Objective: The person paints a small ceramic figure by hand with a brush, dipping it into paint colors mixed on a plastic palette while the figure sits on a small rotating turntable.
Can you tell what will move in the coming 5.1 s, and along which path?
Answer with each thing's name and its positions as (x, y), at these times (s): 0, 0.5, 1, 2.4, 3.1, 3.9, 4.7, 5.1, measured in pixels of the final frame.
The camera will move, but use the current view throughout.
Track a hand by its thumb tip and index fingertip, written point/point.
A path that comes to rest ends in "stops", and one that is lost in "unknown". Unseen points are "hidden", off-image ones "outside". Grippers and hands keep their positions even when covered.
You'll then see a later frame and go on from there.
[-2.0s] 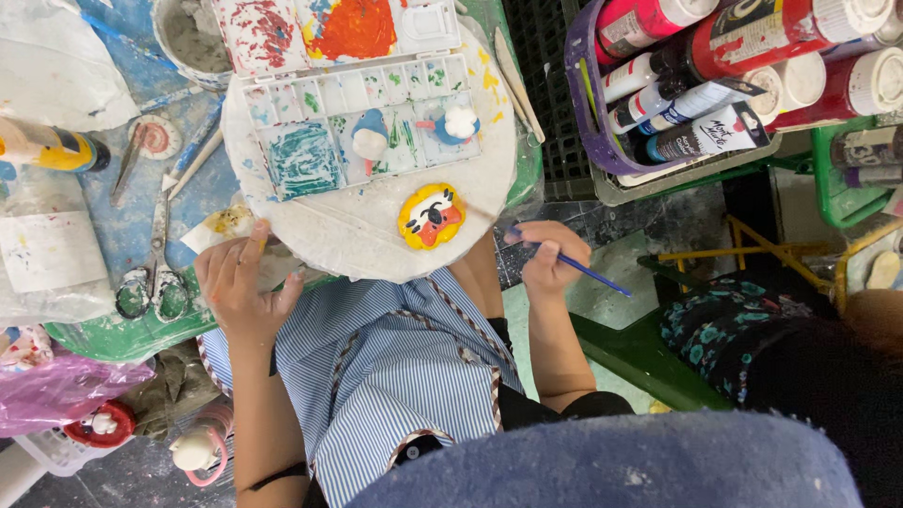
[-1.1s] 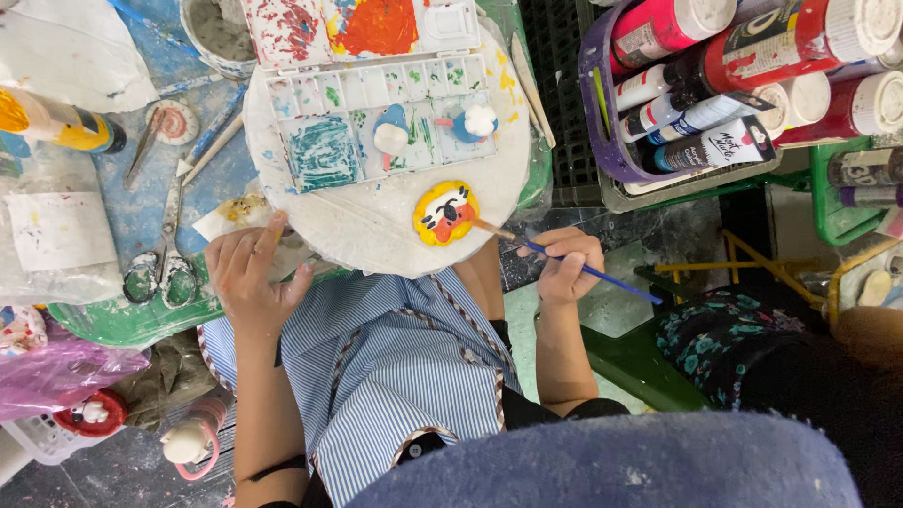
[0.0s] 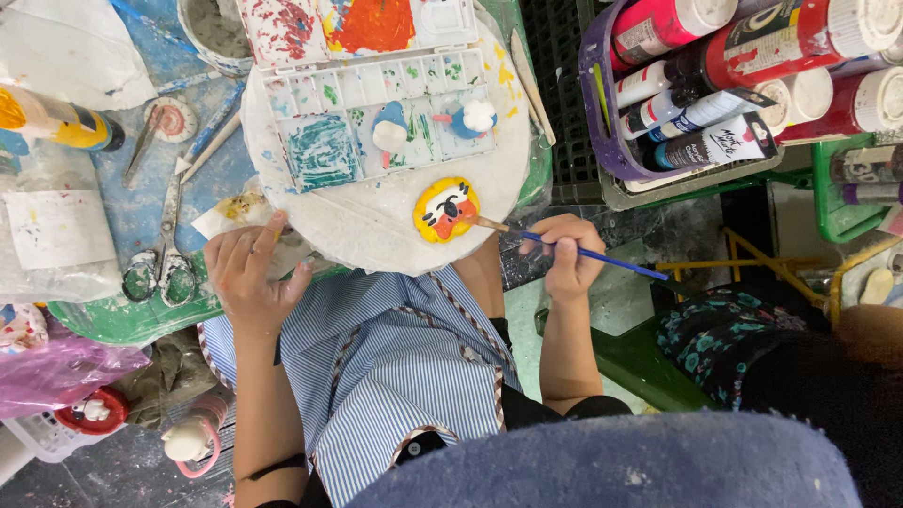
blue-handled paintbrush: (567, 248) (578, 247) (561, 238) (581, 240) (577, 242) (566, 242) (563, 232) (561, 227)
right hand: (566, 237)/(552, 237) (578, 237)/(565, 237) (558, 229)/(547, 230) (578, 228)/(565, 234) (574, 233)/(562, 235) (561, 233)/(558, 232) (565, 224)/(559, 225) (562, 219)/(555, 219)

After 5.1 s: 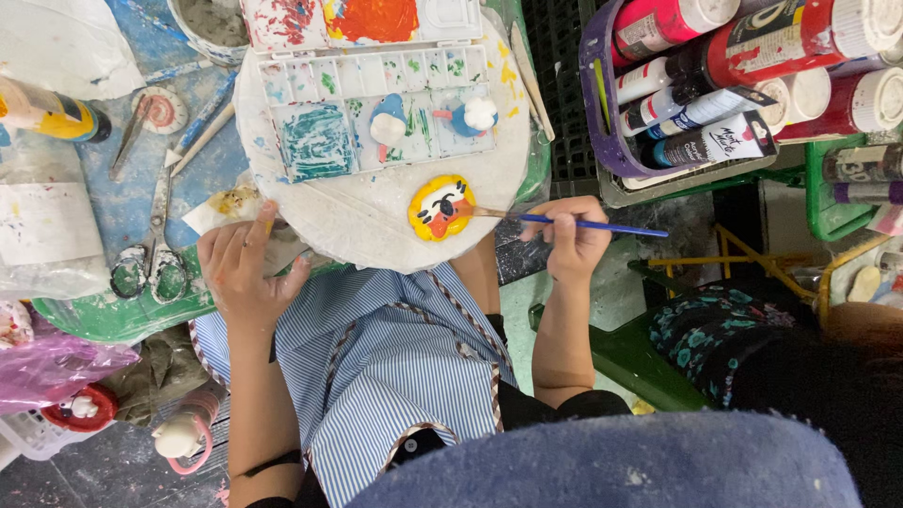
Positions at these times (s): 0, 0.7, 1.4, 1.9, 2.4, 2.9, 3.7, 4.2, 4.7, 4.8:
blue-handled paintbrush: (564, 222) (563, 231) (564, 235) (556, 239) (595, 228) (491, 253) (456, 266) (479, 255) (468, 261) (471, 252)
left hand: (311, 250)/(267, 203) (310, 250)/(265, 201) (292, 239)/(253, 205) (332, 273)/(337, 266) (375, 281)/(371, 263) (331, 261)/(308, 233) (327, 263)/(309, 239) stops
right hand: (566, 213)/(558, 213) (557, 222)/(552, 221) (564, 226)/(558, 227) (555, 233)/(548, 230) (595, 218)/(586, 215) (464, 250)/(477, 242) (431, 254)/(452, 253) (460, 245)/(478, 242) (449, 253)/(464, 247) (457, 245)/(472, 238)

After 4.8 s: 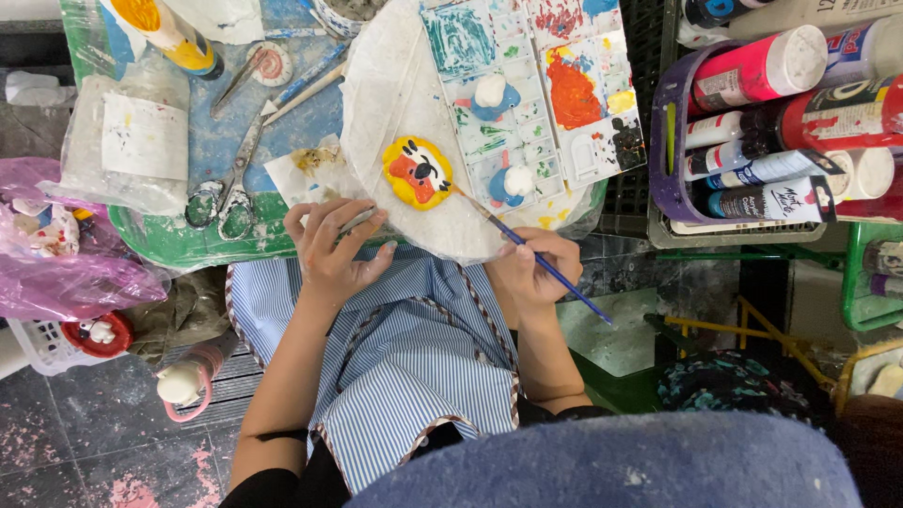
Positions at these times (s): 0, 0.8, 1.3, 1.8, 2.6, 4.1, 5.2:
blue-handled paintbrush: (531, 254) (534, 256) (519, 262) (527, 262) (555, 264) (570, 269) (627, 266)
left hand: (392, 239)/(381, 217) (391, 241)/(380, 218) (391, 244)/(382, 218) (394, 245)/(384, 224) (410, 263)/(403, 242) (418, 257)/(419, 240) (420, 259)/(419, 242)
right hand: (520, 244)/(533, 242) (521, 244)/(528, 241) (503, 252)/(507, 249) (512, 252)/(516, 247) (544, 254)/(546, 248) (560, 260)/(564, 248) (631, 264)/(620, 252)

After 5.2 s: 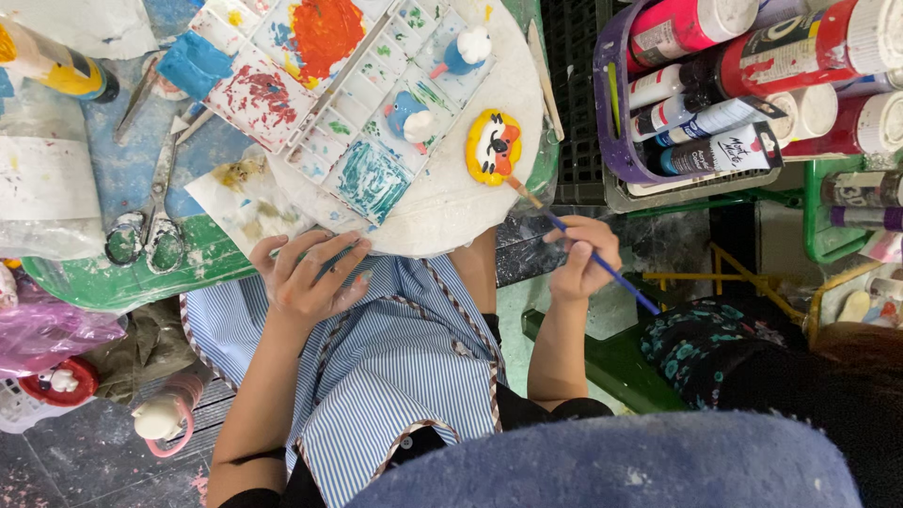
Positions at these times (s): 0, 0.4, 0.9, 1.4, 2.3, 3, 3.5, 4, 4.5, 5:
blue-handled paintbrush: (581, 244) (566, 246) (571, 233) (589, 232) (588, 245) (585, 254) (585, 239) (561, 241) (572, 225) (584, 222)
left hand: (368, 264)/(364, 248) (366, 263)/(364, 248) (367, 265)/(365, 248) (361, 262)/(355, 247) (350, 254)/(342, 237) (348, 251)/(338, 236) (328, 239)/(315, 219) (319, 231)/(303, 209) stops
right hand: (584, 242)/(574, 229) (562, 240)/(552, 233) (563, 227)/(556, 219) (594, 230)/(587, 223) (580, 236)/(573, 232) (580, 242)/(572, 237) (589, 234)/(579, 230) (566, 236)/(558, 231) (580, 220)/(572, 215) (591, 221)/(584, 214)

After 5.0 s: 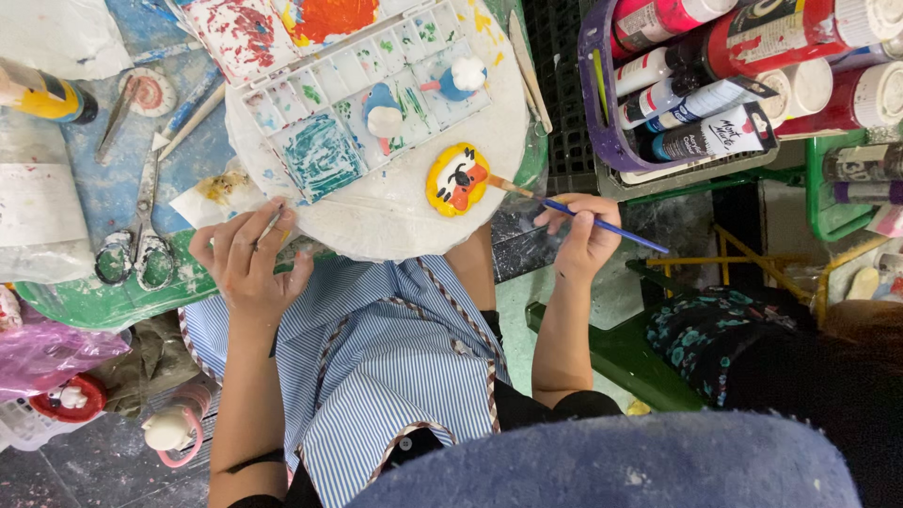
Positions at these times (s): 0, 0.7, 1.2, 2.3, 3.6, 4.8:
blue-handled paintbrush: (576, 214) (602, 212) (469, 69) (582, 181) (516, 243) (478, 235)
round white turntable: (377, 124) (399, 133) (379, 114) (379, 114) (384, 108) (374, 112)
left hand: (308, 238)/(289, 217) (291, 236)/(276, 212) (237, 216)/(220, 191) (214, 196)/(197, 172) (336, 241)/(325, 221) (315, 228)/(298, 204)
right hand: (582, 213)/(575, 206) (610, 212)/(605, 201) (453, 55)/(453, 60) (598, 173)/(585, 177) (502, 234)/(517, 232) (466, 230)/(481, 231)

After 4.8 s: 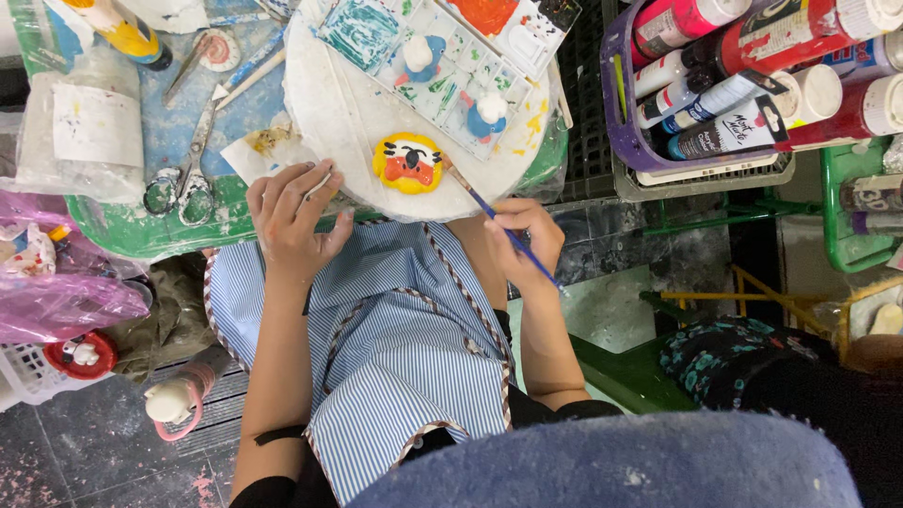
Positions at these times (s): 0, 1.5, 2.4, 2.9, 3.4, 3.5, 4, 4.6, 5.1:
blue-handled paintbrush: (502, 226) (504, 242) (568, 218) (557, 178) (557, 139) (546, 116) (550, 128) (566, 132) (554, 144)
left hand: (349, 204)/(336, 178) (351, 215)/(344, 188) (383, 224)/(380, 196) (356, 213)/(350, 188) (373, 224)/(370, 199) (379, 228)/(376, 204) (382, 231)/(379, 208) (385, 232)/(378, 212) (392, 235)/(382, 219)
right hand: (491, 220)/(506, 222) (493, 235)/(503, 236) (564, 199)/(569, 204) (544, 174)/(555, 175) (544, 122)/(557, 129) (533, 97)/(544, 104) (536, 102)/(544, 110) (550, 107)/(559, 115) (544, 132)/(551, 132)

